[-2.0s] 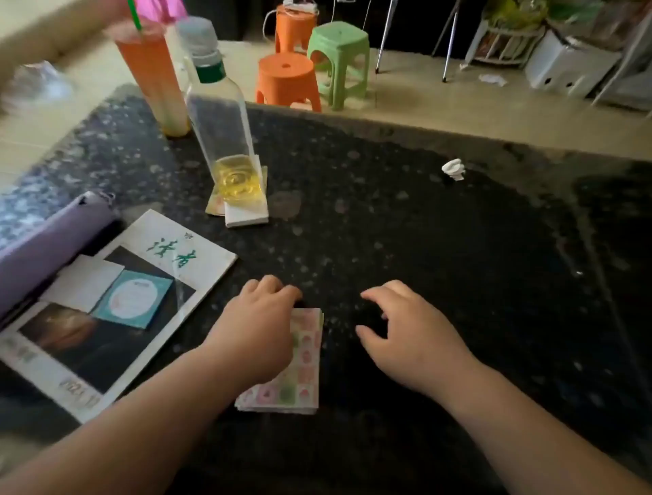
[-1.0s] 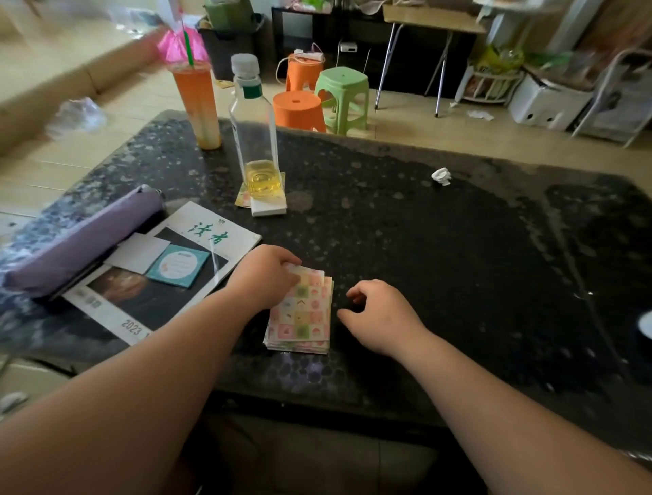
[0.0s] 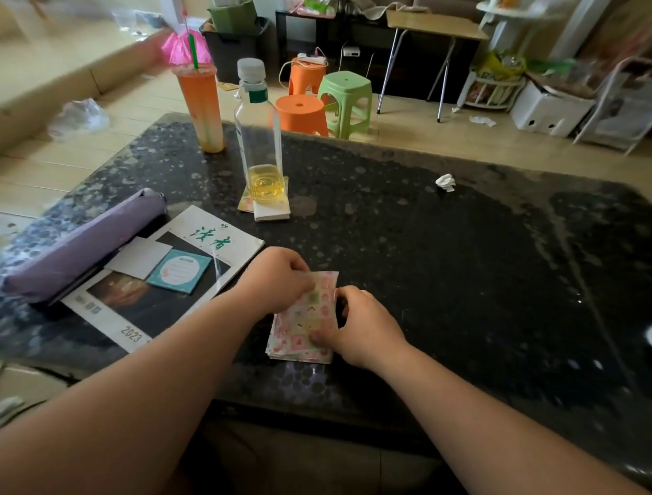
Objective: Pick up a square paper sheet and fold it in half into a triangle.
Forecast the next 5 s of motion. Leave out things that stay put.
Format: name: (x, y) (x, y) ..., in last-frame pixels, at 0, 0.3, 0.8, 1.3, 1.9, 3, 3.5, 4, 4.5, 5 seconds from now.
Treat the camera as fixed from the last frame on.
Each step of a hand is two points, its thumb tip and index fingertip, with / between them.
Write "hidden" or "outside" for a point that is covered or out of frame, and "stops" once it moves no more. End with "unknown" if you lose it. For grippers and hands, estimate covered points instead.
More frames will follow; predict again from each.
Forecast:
pastel patterned paper sheet: (307, 315) (341, 282) (473, 360) (452, 355) (428, 314) (441, 321) (442, 324) (440, 326) (438, 332) (438, 333)
left hand: (309, 278)/(309, 277) (326, 267)/(320, 260) (455, 354)/(447, 354) (468, 324)/(474, 321) (425, 343)/(439, 339) (417, 324)/(440, 311) (417, 337)/(425, 339) (414, 319)/(419, 323) (419, 334)/(424, 304) (423, 332)/(420, 294)
right hand: (308, 328)/(329, 299) (359, 289)/(357, 294) (504, 379)/(481, 360) (486, 336)/(475, 332) (470, 337)/(463, 329) (474, 344)/(474, 345) (443, 351)/(441, 352) (449, 322)/(454, 306) (443, 336)/(449, 322) (440, 327)/(446, 317)

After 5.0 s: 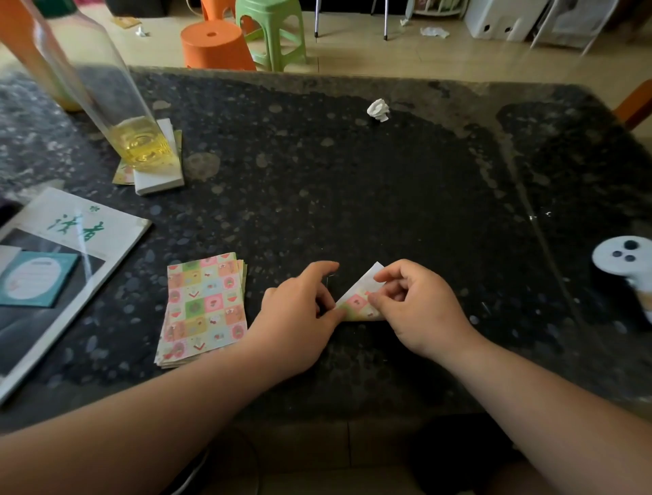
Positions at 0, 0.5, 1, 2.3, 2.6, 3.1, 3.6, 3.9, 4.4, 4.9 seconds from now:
left hand: (345, 303)/(341, 257) (400, 376)/(377, 290) (398, 387)/(378, 304) (401, 396)/(387, 319) (402, 400)/(386, 324) (404, 403)/(389, 324) (402, 402)/(387, 324) (402, 398)/(389, 321) (402, 398)/(389, 319) (402, 400)/(393, 314)

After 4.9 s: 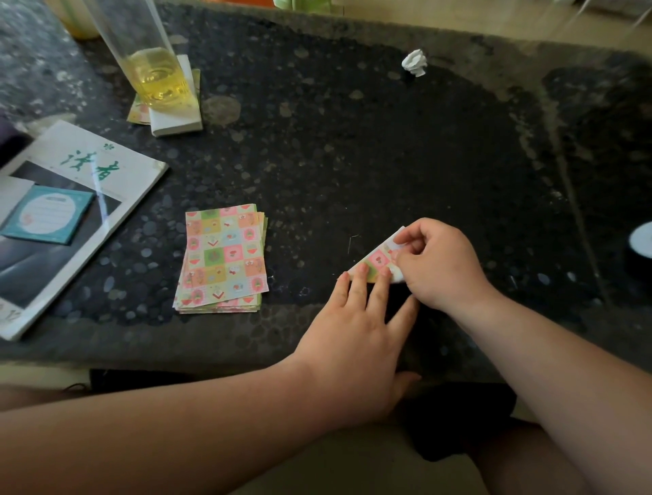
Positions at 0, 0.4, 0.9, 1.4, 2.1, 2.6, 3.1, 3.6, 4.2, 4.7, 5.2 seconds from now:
pastel patterned paper sheet: (381, 258) (383, 259) (384, 262) (392, 262) (399, 261) (400, 263) (404, 263) (396, 259) (399, 262) (402, 263) (395, 261)
left hand: (422, 363)/(419, 279) (409, 375)/(431, 281) (395, 394)/(418, 298) (423, 387)/(436, 299) (440, 411)/(436, 299) (437, 380)/(410, 305) (419, 352)/(396, 292) (386, 273)/(362, 277) (349, 271)/(325, 260) (388, 268)/(392, 259) (415, 326)/(415, 268)
right hand: (402, 249)/(395, 238) (405, 251)/(396, 239) (406, 247)/(398, 239) (405, 261)/(410, 248) (402, 278)/(454, 301) (426, 277)/(451, 289) (451, 292)/(464, 304) (394, 275)/(406, 287) (423, 286)/(443, 289) (408, 270)/(433, 252) (421, 270)/(427, 251)

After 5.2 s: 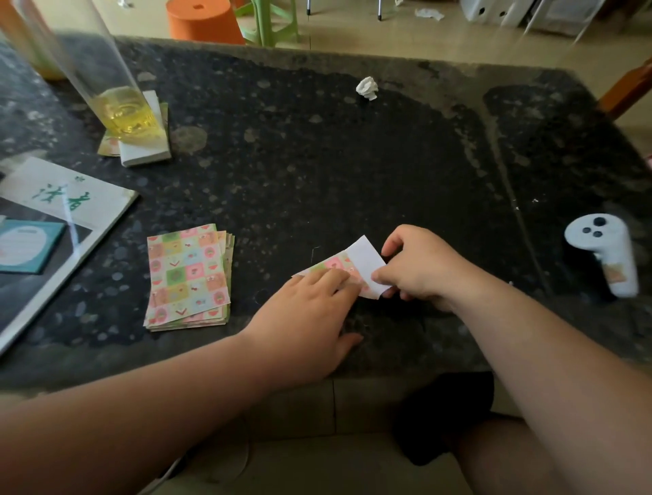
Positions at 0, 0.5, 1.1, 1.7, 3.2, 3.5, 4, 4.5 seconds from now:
pastel patterned paper sheet: (351, 267) (344, 258) (335, 263) stops
left hand: (370, 325)/(369, 272) (324, 262)/(334, 264) (327, 291)/(341, 275) (321, 326)/(343, 287) (318, 331)/(339, 281) (330, 332)/(345, 278) (329, 332)/(343, 279) (327, 333)/(337, 275)
right hand: (378, 274)/(381, 256) (363, 261)/(356, 261) (360, 286)/(351, 284) (353, 294)/(351, 295) (341, 279)/(347, 283) (340, 280)/(347, 284) (345, 280)/(353, 293) (347, 276)/(351, 288)

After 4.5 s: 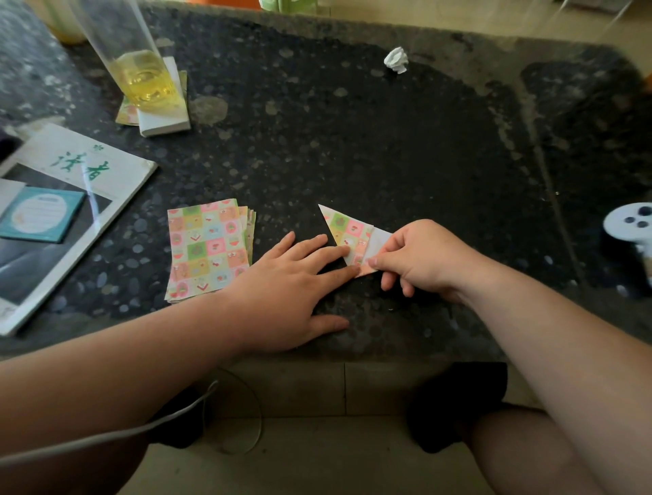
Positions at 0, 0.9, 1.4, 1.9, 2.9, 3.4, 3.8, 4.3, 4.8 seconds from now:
left hand: (352, 315)/(362, 256) (356, 259)/(370, 236) (363, 260)/(372, 239) (364, 269)/(372, 238) (370, 264)/(372, 238) (368, 264)/(372, 234) (373, 261)/(374, 232) (371, 262)/(375, 233) (362, 258)/(372, 229)
right hand: (372, 258)/(376, 271) (368, 256)/(375, 269) (367, 255)/(375, 269) (366, 255)/(374, 268) (366, 255)/(375, 269) (367, 255)/(379, 263) (367, 263)/(379, 262) (411, 259)/(420, 246) (372, 263)/(386, 265)

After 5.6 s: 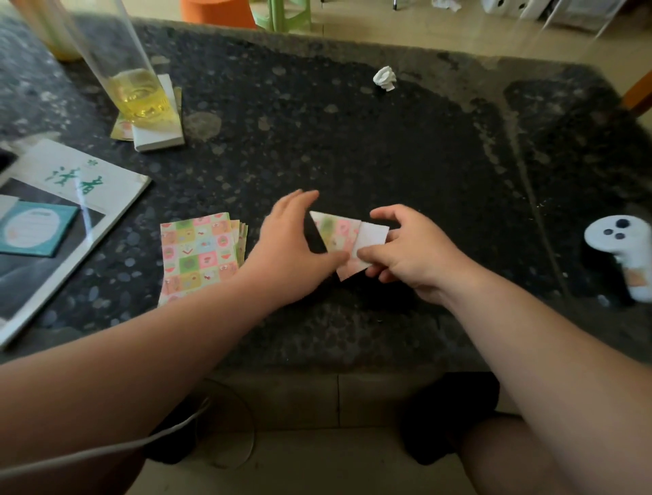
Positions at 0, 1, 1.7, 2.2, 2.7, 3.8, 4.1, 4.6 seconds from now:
pastel patterned paper sheet: (347, 242) (366, 256) (361, 249) (353, 258) (347, 260) stops
left hand: (345, 252)/(314, 187) (306, 264)/(310, 257) (322, 261)/(332, 258) (325, 262)/(327, 264) (324, 260)/(321, 259) (375, 342)/(342, 265) (380, 343)/(344, 266) (390, 345)/(349, 264)
right hand: (359, 253)/(370, 212) (361, 267)/(354, 273) (369, 252)/(365, 264) (359, 275)/(352, 272) (350, 254)/(359, 232) (351, 253)/(358, 239) stops

